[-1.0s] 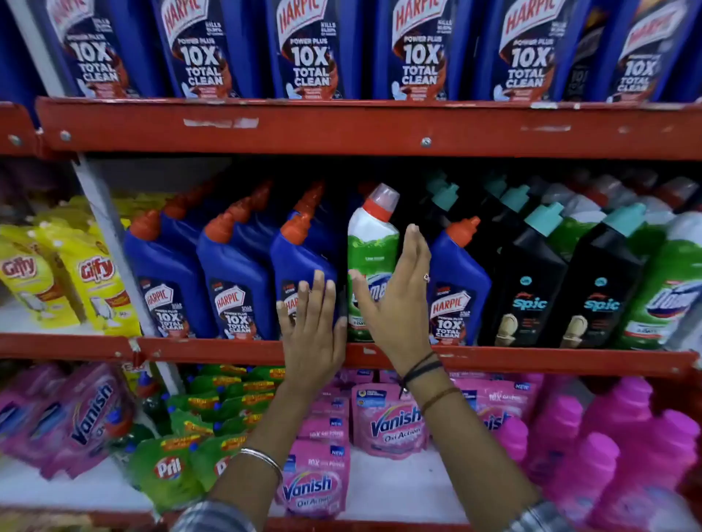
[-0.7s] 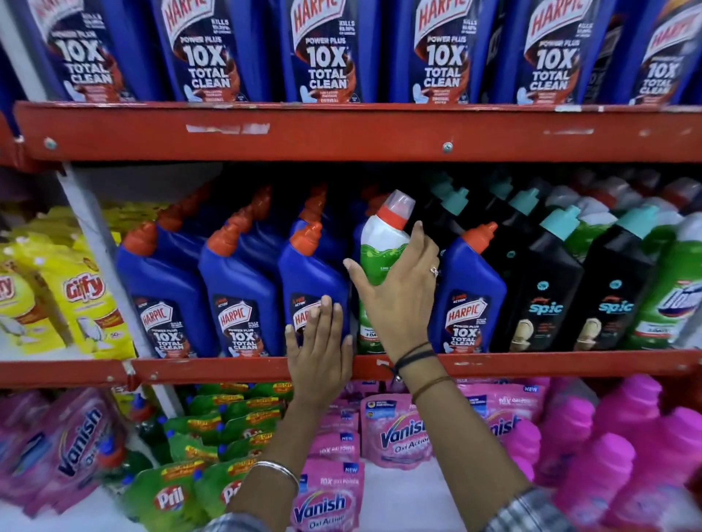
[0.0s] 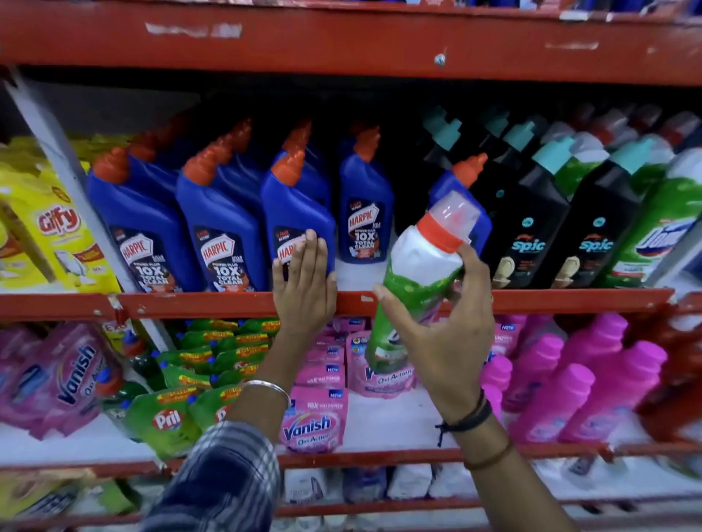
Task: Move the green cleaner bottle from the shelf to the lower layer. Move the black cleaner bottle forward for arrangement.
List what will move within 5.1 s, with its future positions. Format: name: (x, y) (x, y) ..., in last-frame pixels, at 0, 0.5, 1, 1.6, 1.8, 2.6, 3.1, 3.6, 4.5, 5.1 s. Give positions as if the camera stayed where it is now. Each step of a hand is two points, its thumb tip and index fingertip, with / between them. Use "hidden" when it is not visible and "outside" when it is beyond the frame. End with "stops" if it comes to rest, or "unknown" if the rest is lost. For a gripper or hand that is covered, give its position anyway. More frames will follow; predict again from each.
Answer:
green Domex cleaner bottle: (419, 280) (405, 386) (404, 386) (404, 393) stops
blue Harpic cleaner bottle: (465, 208) (465, 208) (465, 208) (454, 224) (454, 224) (378, 227) stops
black Spic cleaner bottle: (595, 222) (595, 222) (595, 222) (595, 222) (595, 222) (595, 222) (595, 222) (596, 218) (548, 204) (460, 223)
right hand: (381, 284)/(451, 244) (383, 386)/(418, 367) (376, 385)/(423, 368) (413, 255)/(486, 241) (412, 252)/(485, 240) (342, 252)/(416, 228) (461, 258)/(488, 248) (553, 241)/(620, 235) (486, 242)/(570, 217) (421, 244)/(490, 230)

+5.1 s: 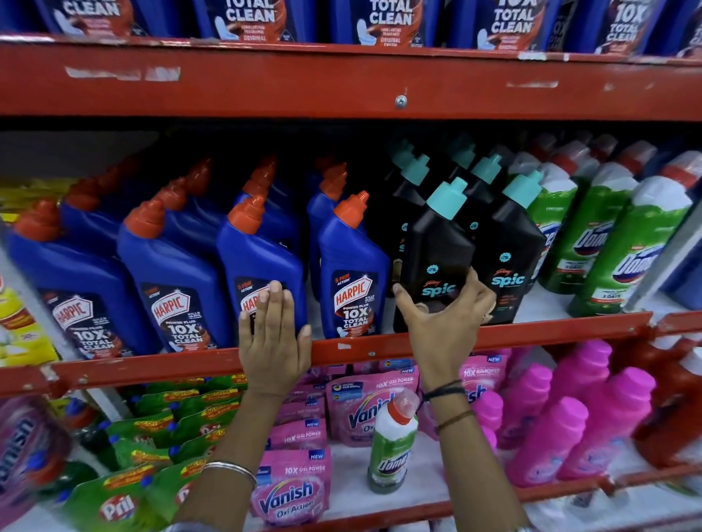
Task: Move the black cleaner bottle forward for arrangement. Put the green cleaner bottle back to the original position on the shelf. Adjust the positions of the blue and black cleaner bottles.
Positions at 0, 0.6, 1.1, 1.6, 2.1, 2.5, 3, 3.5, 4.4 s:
green Domex cleaner bottle: (393, 442) (393, 442) (394, 438) (401, 437) (533, 322) (632, 236) (587, 232) (581, 239) (596, 246)
left hand: (303, 321)/(282, 288) (303, 321)/(281, 289) (302, 321)/(281, 289) (302, 322)/(279, 291) (300, 321)/(277, 289) (302, 319)/(278, 287) (302, 319)/(277, 287) (303, 316)/(277, 285) (367, 220)/(356, 196)
right hand: (398, 285)/(467, 266) (408, 303)/(461, 291) (361, 453)/(411, 427) (374, 455)/(411, 430) (489, 343)/(542, 318) (585, 244)/(652, 238) (548, 241)/(603, 233) (543, 252)/(601, 248) (428, 181)/(445, 175)

